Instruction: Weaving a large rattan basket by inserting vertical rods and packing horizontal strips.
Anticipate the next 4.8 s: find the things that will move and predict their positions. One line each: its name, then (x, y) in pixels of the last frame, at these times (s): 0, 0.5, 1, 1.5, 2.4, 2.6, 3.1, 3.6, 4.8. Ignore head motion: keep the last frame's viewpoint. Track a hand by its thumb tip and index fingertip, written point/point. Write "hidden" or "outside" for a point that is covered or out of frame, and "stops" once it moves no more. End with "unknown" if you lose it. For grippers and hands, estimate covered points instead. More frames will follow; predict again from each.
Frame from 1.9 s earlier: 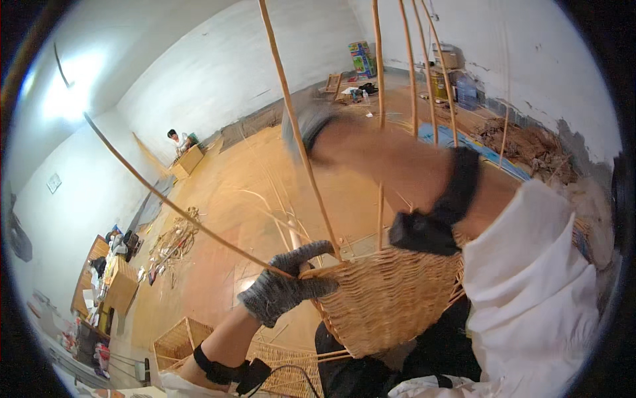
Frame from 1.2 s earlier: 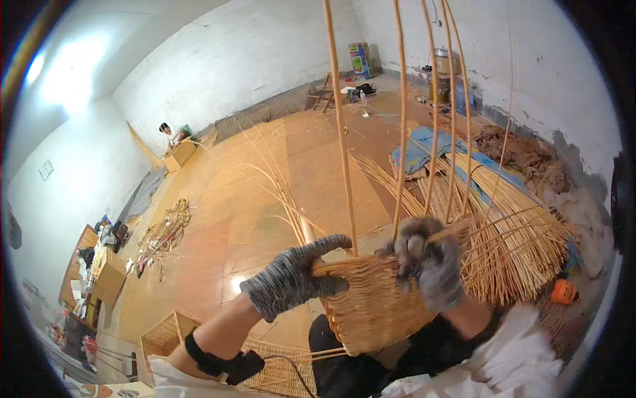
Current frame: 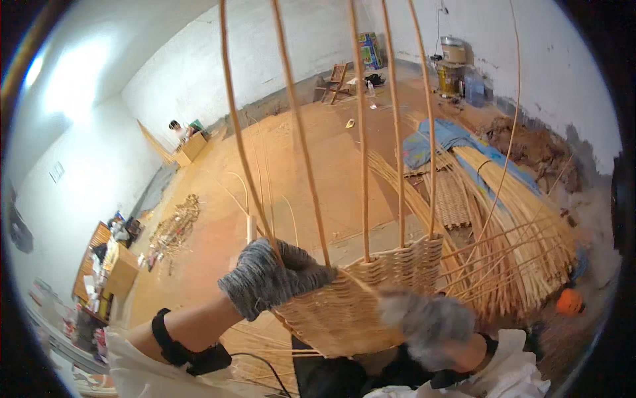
woven rattan panel with long rods: (356, 303) (345, 304) (348, 304) (356, 297) (358, 297) (356, 296) (343, 302) (353, 289) (358, 293)
left hand: (329, 275)/(314, 276) (329, 280)/(308, 281) (316, 280)/(316, 255) (322, 276)/(320, 249) (347, 270)/(346, 257) (342, 265)/(336, 254) (332, 248)/(333, 211) (338, 272)/(337, 224) (387, 234)/(370, 233)
right hand: (402, 307)/(399, 291) (317, 231)/(310, 226) (310, 228)/(311, 226) (217, 171)/(229, 157) (421, 253)/(424, 241) (415, 286)/(410, 272) (356, 233)/(358, 231) (400, 189)/(392, 194) (454, 223)/(451, 214)

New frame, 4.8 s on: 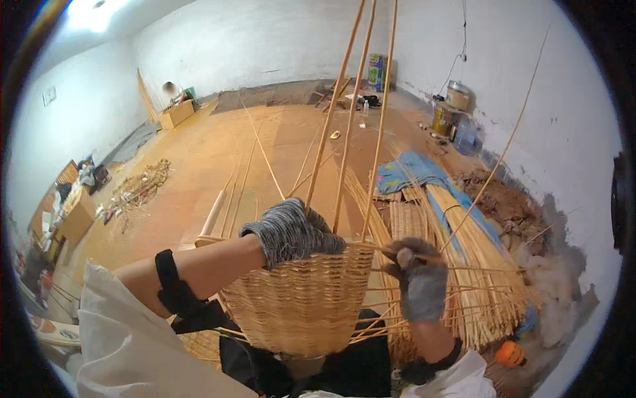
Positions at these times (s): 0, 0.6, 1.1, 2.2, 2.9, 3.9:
woven rattan panel with long rods: (300, 297) (300, 300) (299, 304) (313, 292) (322, 303) (306, 314)
left hand: (341, 246)/(326, 242) (323, 259)/(328, 244) (320, 264)/(325, 247) (329, 249)/(328, 244) (327, 243)/(323, 244) (326, 276)/(320, 270)
right hand: (408, 251)/(408, 243) (346, 208)/(353, 204) (356, 258)/(362, 244) (392, 236)/(381, 231) (384, 235)/(374, 230) (296, 196)/(296, 194)

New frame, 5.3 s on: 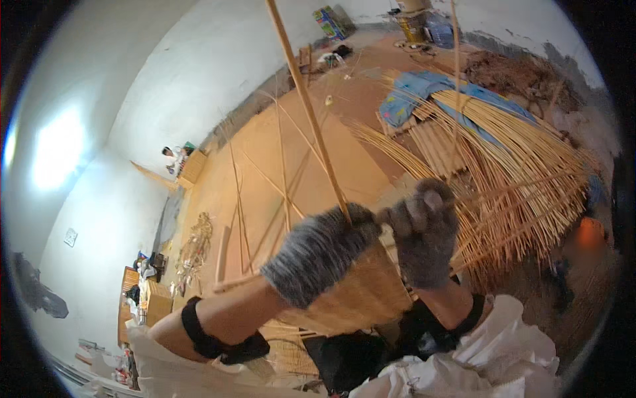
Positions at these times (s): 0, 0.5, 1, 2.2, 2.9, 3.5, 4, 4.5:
woven rattan panel with long rods: (353, 294) (251, 184) (205, 177) (354, 307) (337, 272) (378, 289) (375, 275) (364, 265)
left hand: (376, 229)/(376, 226) (143, 21)/(158, 10) (84, 252)/(85, 239) (274, 326)/(283, 320) (252, 292)/(260, 285) (313, 297)/(317, 292) (309, 288)/(317, 281) (291, 285)/(292, 276)
right hand: (442, 192)/(424, 176) (289, 339)/(282, 331) (492, 152)/(481, 129) (403, 214)/(410, 224) (399, 186)/(407, 193) (454, 232)/(449, 230) (453, 204)/(453, 205) (435, 179)/(437, 188)

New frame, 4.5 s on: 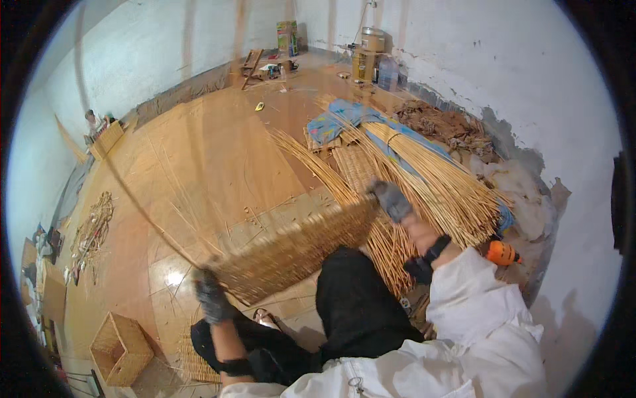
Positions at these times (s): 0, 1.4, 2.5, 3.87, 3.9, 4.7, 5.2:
woven rattan panel with long rods: (293, 254) (267, 281) (276, 296) (270, 300) (270, 300) (273, 287) (259, 294)
short wooden dowel: hidden hidden (439, 243) (208, 268) (210, 270) (219, 260) (215, 276)
left hand: (209, 273)/(210, 264) (223, 292)/(211, 282) (175, 316)/(176, 309) (238, 315)/(231, 296) (237, 316)/(231, 296) (248, 315)/(240, 300) (232, 313)/(234, 303)
right hand: (370, 179)/(366, 190) (430, 345)/(432, 351) (434, 246)/(425, 246) (230, 298)/(238, 290) (231, 301)/(239, 293) (207, 287)/(201, 294) (259, 270)/(250, 268)

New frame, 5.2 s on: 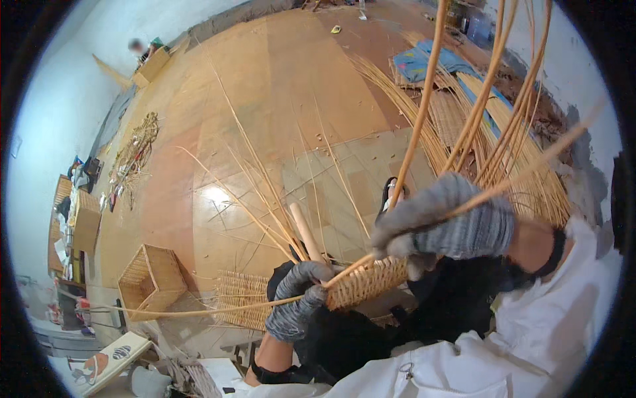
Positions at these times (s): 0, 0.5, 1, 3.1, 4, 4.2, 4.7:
woven rattan panel with long rods: (376, 279) (424, 253) (431, 252) (403, 279) (405, 269) (400, 271) (380, 281)
short wooden dowel: (305, 234) (291, 235) (296, 233) (310, 246) (281, 254) (281, 255) (277, 261)
left hand: (323, 291)/(324, 273) (335, 287)/(329, 271) (345, 279)/(334, 268) (353, 295)/(348, 261) (340, 300)/(345, 279) (349, 291)/(344, 280) (349, 281)/(341, 276)
right hand: (397, 256)/(379, 246) (400, 269)/(388, 261) (375, 269)/(398, 253) (383, 162)/(370, 152) (389, 289)/(379, 277) (415, 271)/(409, 261) (372, 256)/(365, 247)

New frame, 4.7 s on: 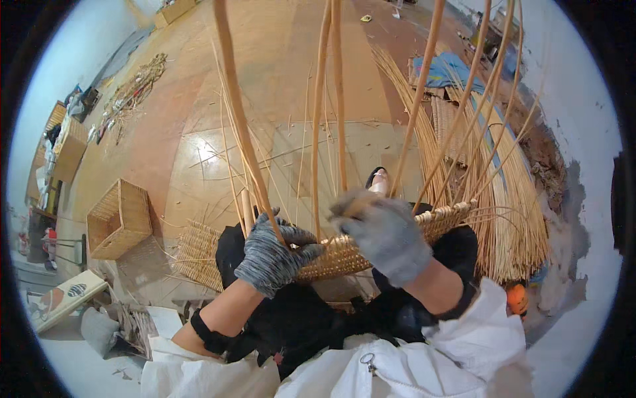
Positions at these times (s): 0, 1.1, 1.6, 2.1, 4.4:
woven rattan panel with long rods: (348, 254) (363, 252) (374, 251) (359, 255) (379, 252)
short wooden dowel: (247, 212) (241, 212) (241, 224) (253, 221) (259, 212)
left hand: (316, 249)/(308, 242) (319, 252)/(328, 237) (336, 251)/(325, 242) (344, 243)/(343, 195) (368, 238)/(374, 210)
right hand: (346, 222)/(340, 212) (407, 245)/(404, 237) (404, 274)/(400, 258) (362, 198)/(368, 194) (353, 196)/(351, 179)

